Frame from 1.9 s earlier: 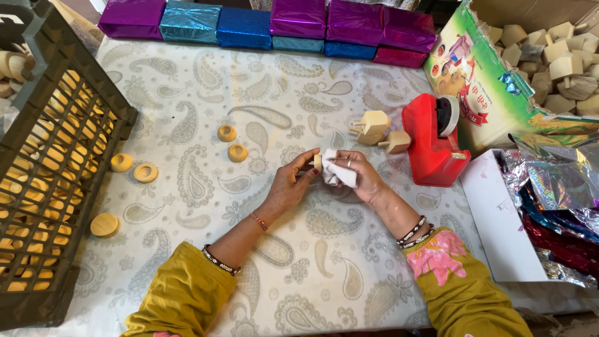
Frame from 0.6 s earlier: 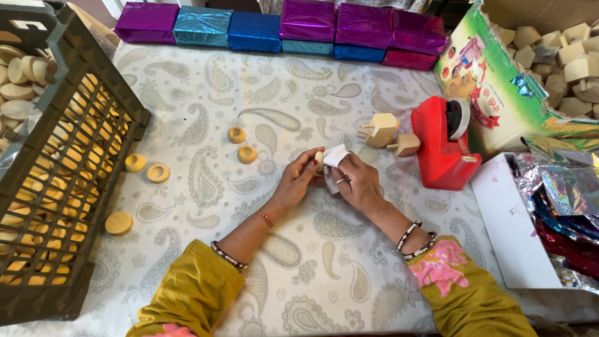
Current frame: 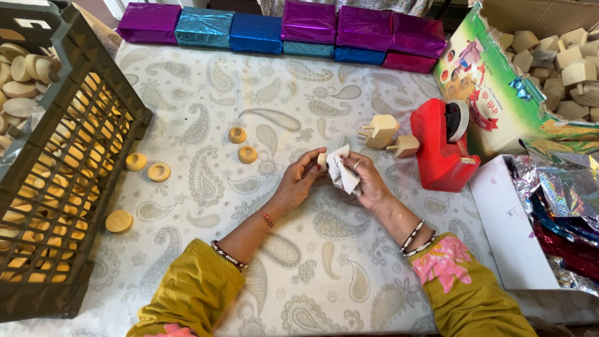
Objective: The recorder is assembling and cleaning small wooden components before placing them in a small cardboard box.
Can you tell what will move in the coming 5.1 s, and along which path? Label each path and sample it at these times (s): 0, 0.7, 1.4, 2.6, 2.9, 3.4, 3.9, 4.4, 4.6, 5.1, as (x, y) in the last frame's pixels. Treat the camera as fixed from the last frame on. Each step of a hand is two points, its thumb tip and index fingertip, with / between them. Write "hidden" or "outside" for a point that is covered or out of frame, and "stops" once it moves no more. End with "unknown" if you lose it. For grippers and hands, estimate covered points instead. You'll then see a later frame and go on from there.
small wooden ring: (248, 154) (248, 154) hidden (320, 160) (320, 164) (321, 159) (322, 165) (318, 158) (319, 159) (324, 163)
white wiping cloth: (342, 170) (343, 175) (337, 174) (339, 160) (334, 168) (340, 175) (334, 182) (338, 174) (336, 168) (344, 179)
left hand: (321, 167)/(328, 151) (320, 169)/(327, 151) (254, 152)/(252, 145) (320, 169)/(328, 152) (319, 173)/(324, 155) (321, 169)/(324, 153) (319, 170)/(321, 162) (316, 163)/(323, 152) (316, 164)/(321, 156) (320, 172)/(327, 154)
right hand: (342, 161)/(332, 161) (341, 164)/(331, 165) (336, 164)/(327, 165) (336, 170)/(334, 157) (333, 174)/(331, 164) (342, 164)/(332, 162) (333, 175)/(327, 172) (341, 164)/(332, 163) (335, 170)/(332, 161) (339, 165)/(330, 169)

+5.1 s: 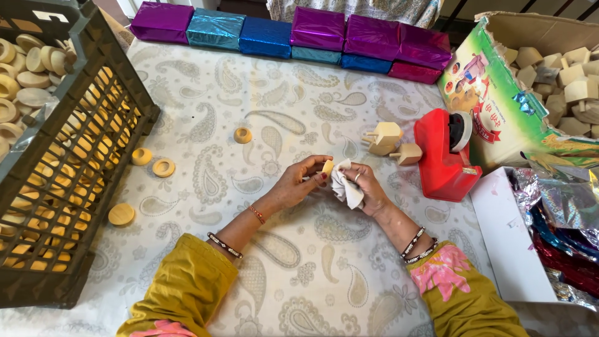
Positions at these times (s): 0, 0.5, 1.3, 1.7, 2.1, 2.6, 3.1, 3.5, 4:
small wooden ring: (328, 168) (294, 160) stops
small wooden ring: (242, 135) (242, 135) (293, 140) (322, 170) (324, 169) (324, 173) (324, 168) stops
white wiping cloth: (346, 184) (339, 182) (344, 174) (338, 167) (341, 169) (336, 189) (336, 190) (330, 197) (341, 196)
left hand: (323, 176)/(331, 159) (289, 151)/(290, 146) (295, 150)/(290, 142) (327, 184)/(325, 159) (326, 176)/(327, 157) (324, 185)/(325, 165) (321, 180)/(321, 160) (318, 184)/(319, 163) (326, 185)/(326, 164)
right hand: (342, 170)/(333, 174) (341, 169)/(331, 170) (345, 166)/(337, 164) (335, 171)/(336, 160) (339, 170)/(339, 161) (333, 180)/(327, 178) (333, 175)/(325, 177) (327, 181)/(319, 183) (336, 185)/(330, 187)

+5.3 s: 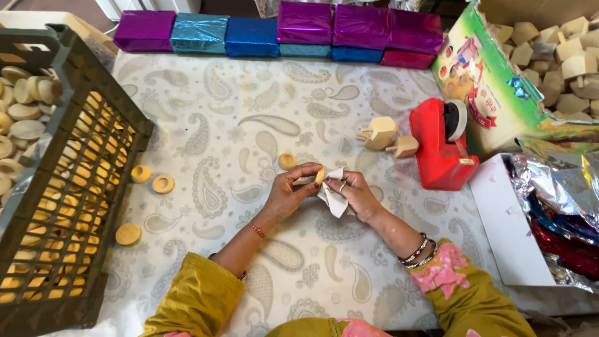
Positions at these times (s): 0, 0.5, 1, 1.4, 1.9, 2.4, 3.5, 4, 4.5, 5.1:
small wooden ring: (320, 176) (313, 174) (318, 178) (300, 165) (304, 173) (307, 173) (308, 169) (309, 169) (304, 164) (305, 163)
white wiping cloth: (334, 194) (330, 186) (335, 196) (341, 182) (344, 174) (359, 148) (472, 172) (465, 213) (477, 216) (477, 216)
left hand: (316, 186)/(320, 170) (310, 177)/(315, 162) (316, 186)/(321, 169) (297, 168)/(302, 155) (298, 173)/(301, 166) (302, 174)/(302, 167) (301, 176)/(302, 165) (300, 172)/(301, 163) (294, 168)/(297, 162) (296, 167)/(298, 162)
right hand: (329, 183)/(323, 183) (327, 184)/(324, 178) (330, 182)/(323, 184) (341, 169)/(334, 168) (345, 164)/(341, 160) (356, 158)/(359, 148) (464, 188)/(472, 179) (466, 218)/(482, 200) outside outside

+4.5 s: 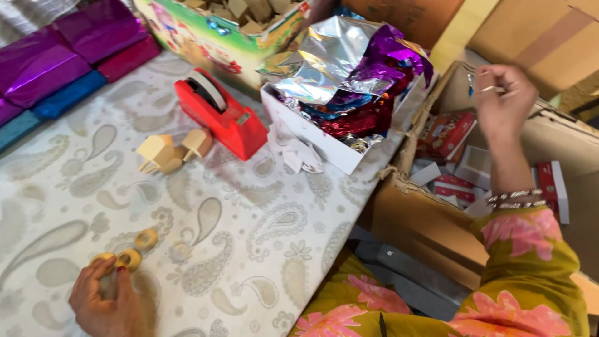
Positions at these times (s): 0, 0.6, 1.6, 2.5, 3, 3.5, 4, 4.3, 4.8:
small wooden ring: (146, 240) (146, 240) (139, 251) (40, 311) stops
small wooden ring: (104, 260) (104, 260) (87, 286) outside stops
small wooden ring: (129, 259) (131, 255) hidden outside stops
white wiping cloth: (296, 153) (296, 153) (296, 153) (296, 153) (296, 153) (296, 153) (292, 164) (289, 171) (116, 283)
small orange and red cardboard box: (447, 135) (444, 129) hidden (175, 248) (161, 233) (153, 232) (154, 235) (161, 230) (165, 219)
large wooden spinning top: (156, 151) (156, 151) (156, 151) (156, 151) (146, 152) (133, 143) (117, 156) stops
left hand: (124, 272)/(118, 266) (126, 267)/(122, 263) (169, 270)/(150, 249) (178, 290)/(107, 257) (173, 276)/(103, 255) (164, 278)/(103, 251) (168, 278)/(85, 260) (175, 279)/(91, 257) (153, 278)/(66, 267)
right hand: (484, 77)/(477, 78) (435, 133)/(470, 127) unknown

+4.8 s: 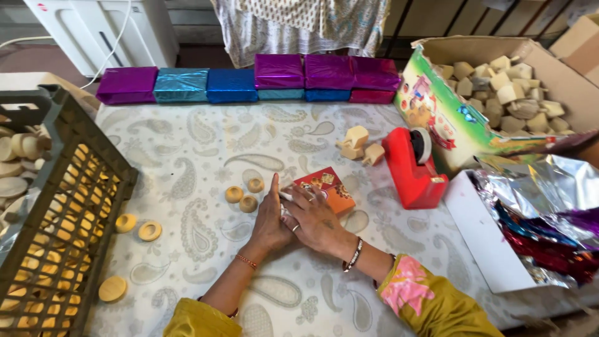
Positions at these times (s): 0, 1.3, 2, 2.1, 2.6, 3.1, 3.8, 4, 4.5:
white wiping cloth: (288, 204) (319, 169) (333, 175) (335, 176) (343, 184) (332, 195) (318, 173) (326, 177) (334, 173)
small orange and red cardboard box: (325, 194) (306, 200) (314, 196) (315, 197) (318, 208) (294, 200) (312, 214) (315, 221) (313, 193)
left hand: (302, 221)/(273, 173) (313, 232)/(276, 173) (315, 223)/(276, 173) (311, 212)/(279, 173) (309, 209)/(297, 186) (277, 193)/(268, 183) (294, 202)/(287, 193) (293, 204)/(290, 198) (295, 200)/(283, 197)
right hand: (286, 219)/(283, 199) (315, 193)/(312, 175) (333, 175)/(334, 158) (336, 176)/(338, 158) (346, 175)/(334, 165) (332, 184)/(316, 177) (342, 176)/(327, 178) (342, 178)/(339, 186) (351, 173)/(331, 171)

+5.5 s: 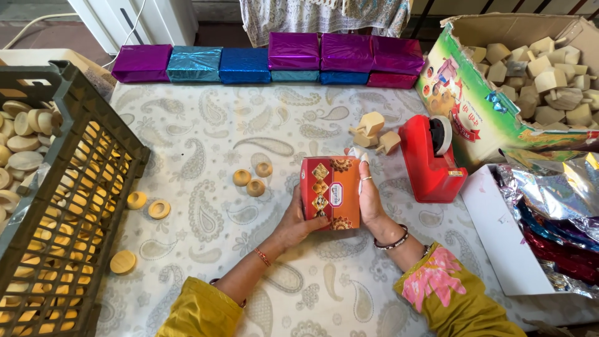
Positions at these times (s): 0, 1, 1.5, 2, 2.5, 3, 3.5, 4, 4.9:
white wiping cloth: (358, 157) (333, 188) (356, 163) (352, 163) (309, 180) (346, 169) (346, 180) (341, 169) (353, 170)
small orange and red cardboard box: (331, 193) (295, 164) (316, 168) (325, 203) (317, 191) (316, 193) (308, 186) (295, 178) (323, 196)
left hand: (329, 219)/(312, 178) (302, 192)/(277, 162) (279, 185)/(261, 159) (313, 204)/(295, 168) (309, 199)/(289, 174) (305, 196)/(287, 172) (298, 191)/(282, 172) (285, 182)/(265, 167) (313, 202)/(295, 178)
right hand: (365, 164)/(343, 155) (335, 178)/(324, 164) (354, 166)/(346, 157) (354, 167)/(352, 166) (306, 211)/(299, 184) (346, 174)/(338, 158) (347, 173)/(332, 164) (338, 183)/(335, 161) (353, 170)/(344, 172)

